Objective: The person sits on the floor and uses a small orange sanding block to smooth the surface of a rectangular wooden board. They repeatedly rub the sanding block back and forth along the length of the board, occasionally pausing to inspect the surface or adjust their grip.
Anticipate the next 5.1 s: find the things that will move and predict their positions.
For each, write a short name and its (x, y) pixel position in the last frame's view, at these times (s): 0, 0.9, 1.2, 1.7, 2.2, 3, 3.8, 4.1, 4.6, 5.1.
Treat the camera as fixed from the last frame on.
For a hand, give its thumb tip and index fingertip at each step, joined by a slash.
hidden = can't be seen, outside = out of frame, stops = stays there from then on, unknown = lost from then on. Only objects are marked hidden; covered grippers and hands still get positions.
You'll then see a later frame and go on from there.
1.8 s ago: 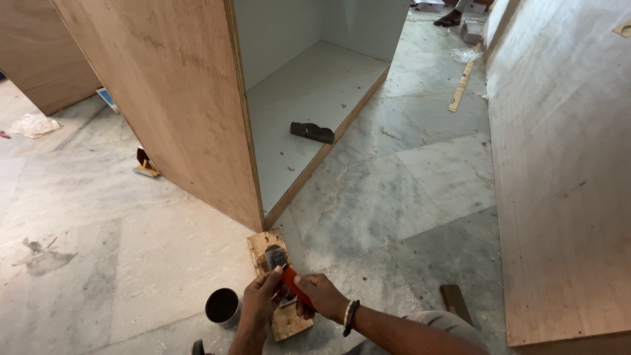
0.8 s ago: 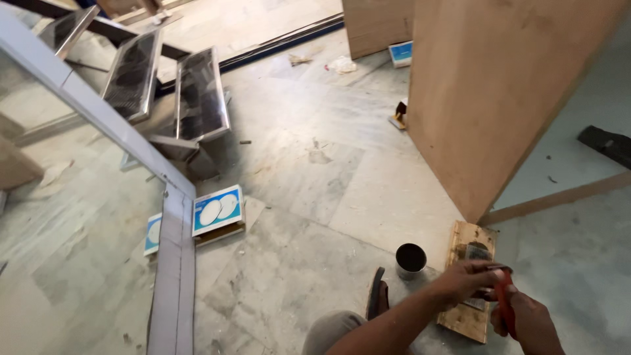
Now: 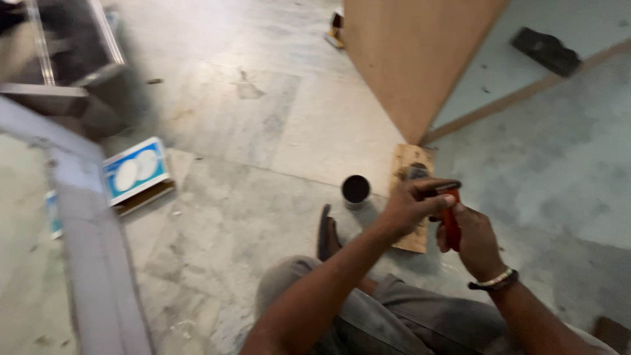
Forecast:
orange metal plane blade: (451, 217) (455, 225) (457, 221) (460, 222) (457, 228) (467, 219) (443, 215) (405, 232) (402, 233) (398, 258)
left hand: (450, 199)/(456, 186) (443, 201)/(452, 196) (438, 204)/(449, 192) (439, 206)/(444, 194) (447, 201)/(449, 202) (447, 198)/(448, 198) (348, 154)/(417, 156) (332, 160)/(418, 145) (348, 161)/(432, 153) (362, 170)/(420, 164)
right hand: (461, 204)/(436, 219) (463, 219)/(441, 227) (470, 214)/(447, 222) (471, 215)/(449, 218) (462, 220)/(448, 222) (474, 211)/(464, 216) (452, 224)/(438, 206) (406, 250)/(409, 219) (405, 252)/(403, 224) (414, 258)/(384, 240)

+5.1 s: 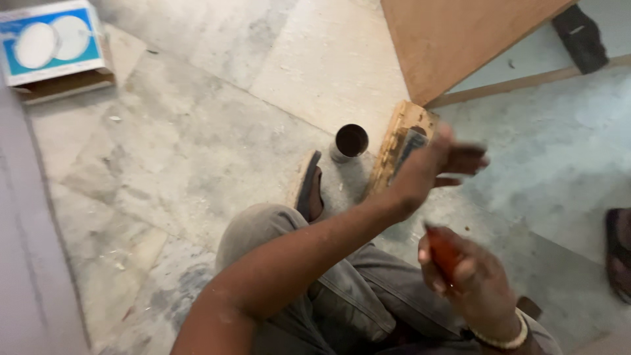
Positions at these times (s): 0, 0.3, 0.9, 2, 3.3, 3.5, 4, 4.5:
orange metal plane blade: (445, 255) (379, 238) (360, 235) (416, 232) (497, 221) (492, 207) (447, 207) (471, 194)
left hand: (419, 129)/(482, 145) (433, 229)/(448, 229) (403, 260)/(395, 264) (457, 247)/(458, 244) (475, 198)/(472, 197) (428, 136)/(480, 145) (406, 120)/(474, 126) (459, 193)/(452, 213)
right hand: (470, 264)/(429, 227) (396, 231)/(381, 218) (367, 228)/(358, 224) (426, 231)/(419, 223) (486, 233)/(491, 215) (488, 225)/(493, 213) (455, 231)/(456, 215) (481, 214)/(484, 205)

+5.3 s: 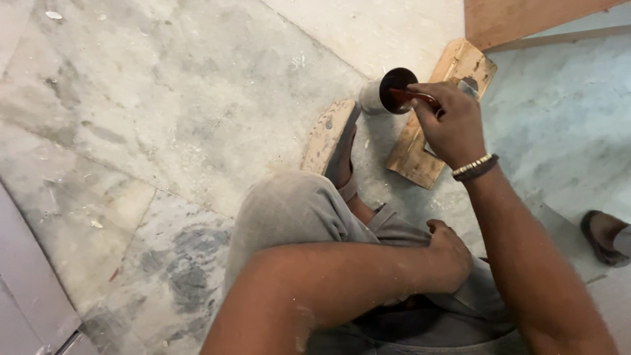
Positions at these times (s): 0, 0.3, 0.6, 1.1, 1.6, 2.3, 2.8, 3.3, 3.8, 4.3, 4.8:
orange metal plane blade: (412, 97) (406, 93) (463, 87) (548, 153) (577, 169) outside outside outside outside outside (559, 160)
left hand: (441, 276)/(449, 253) (439, 276)/(446, 253) (443, 275)/(447, 251) (438, 288)/(447, 254) (446, 281)/(451, 250) outside outside outside outside outside (496, 172)/(502, 121)
right hand: (418, 101)/(416, 87) (411, 90)/(410, 81) (488, 89)/(480, 82) (586, 168)/(570, 153) (620, 187)/(593, 179) (570, 209)/(566, 203) (562, 207)/(562, 210) (552, 205)/(555, 210) (561, 206)/(554, 206) (571, 222)/(573, 215) (564, 172)/(550, 149)

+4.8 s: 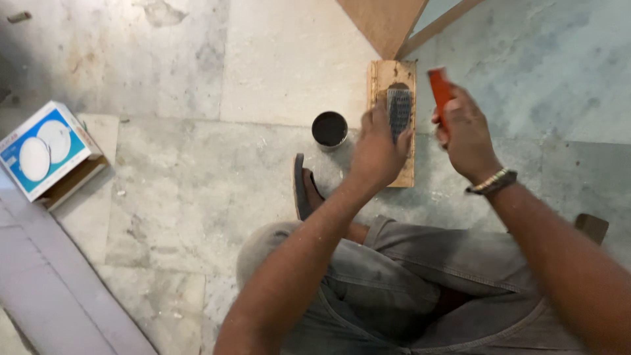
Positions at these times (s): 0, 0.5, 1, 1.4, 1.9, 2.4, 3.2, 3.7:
orange metal plane blade: (443, 99) (404, 136) (416, 133) hidden hidden hidden (406, 169) hidden
left hand: (406, 137)/(385, 99) (393, 193)/(391, 130) (417, 184)/(417, 125) (422, 184)/(413, 134) (414, 181)/(403, 137) (401, 164)/(404, 138) (397, 155)/(400, 142) (383, 149)/(385, 141)
right hand: (450, 106)/(433, 94) (409, 147)/(400, 130) (418, 148)/(419, 148) (416, 153)/(412, 145) (415, 158)/(415, 151) (414, 172)/(414, 164) (403, 179)/(404, 168) (393, 166)/(395, 156)

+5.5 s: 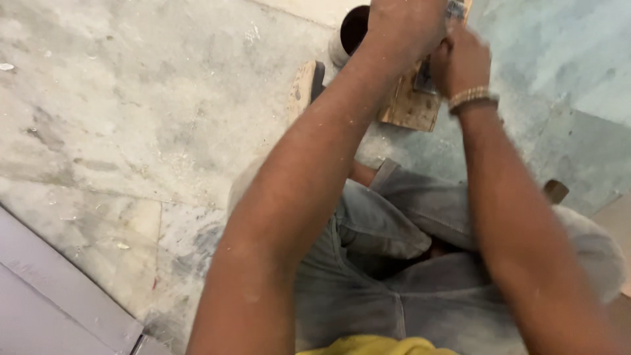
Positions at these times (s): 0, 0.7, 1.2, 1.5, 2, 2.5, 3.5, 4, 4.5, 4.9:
orange metal plane blade: hidden (441, 62) (441, 61) (449, 22) (453, 22) (449, 26) (453, 30) (456, 37) (449, 40) (453, 32)
left hand: (439, 14)/(432, 7) (416, 54)/(422, 29) (426, 43)/(434, 8) (415, 54)/(420, 34) (419, 59)/(421, 43) (420, 66)/(428, 34) (422, 65)/(423, 51) (424, 72)/(427, 50) (425, 63)/(429, 42) (425, 62)/(425, 45)
right hand: (440, 47)/(433, 39) (446, 67)/(445, 48) (446, 68)/(442, 54) (450, 37)/(449, 33) (455, 33)/(452, 27) (452, 36)/(448, 30) (458, 35)/(458, 28) (458, 40)/(456, 32) (448, 46)/(451, 38) (455, 46)/(451, 42)

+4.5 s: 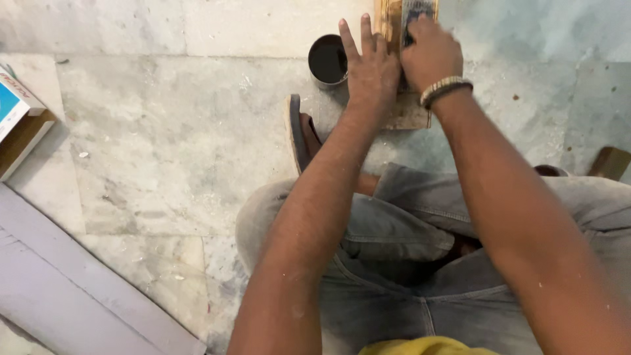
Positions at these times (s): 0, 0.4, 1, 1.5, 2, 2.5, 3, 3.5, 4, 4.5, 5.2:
orange metal plane blade: (408, 37) (410, 28) (411, 53) (411, 55) (412, 50) (412, 48) (414, 53) (412, 65) (414, 60) (411, 66) (410, 52)
left hand: (387, 70)/(386, 48) (389, 68)/(385, 51) (388, 72)/(387, 63) (390, 65)/(388, 54) (387, 67)/(387, 46) (386, 66)/(383, 47) (387, 64)/(386, 45) (390, 67)/(387, 49) (386, 64)/(384, 47) (388, 63)/(386, 50) (389, 67)/(385, 60)
right hand: (408, 44)/(411, 34) (416, 42)/(414, 37) (417, 57)/(415, 46) (415, 60)/(413, 39) (415, 55)/(413, 41) (420, 54)/(416, 47) (421, 58)/(418, 45) (422, 65)/(417, 51) (426, 67)/(423, 55) (418, 72)/(417, 60) (416, 57)/(415, 49)

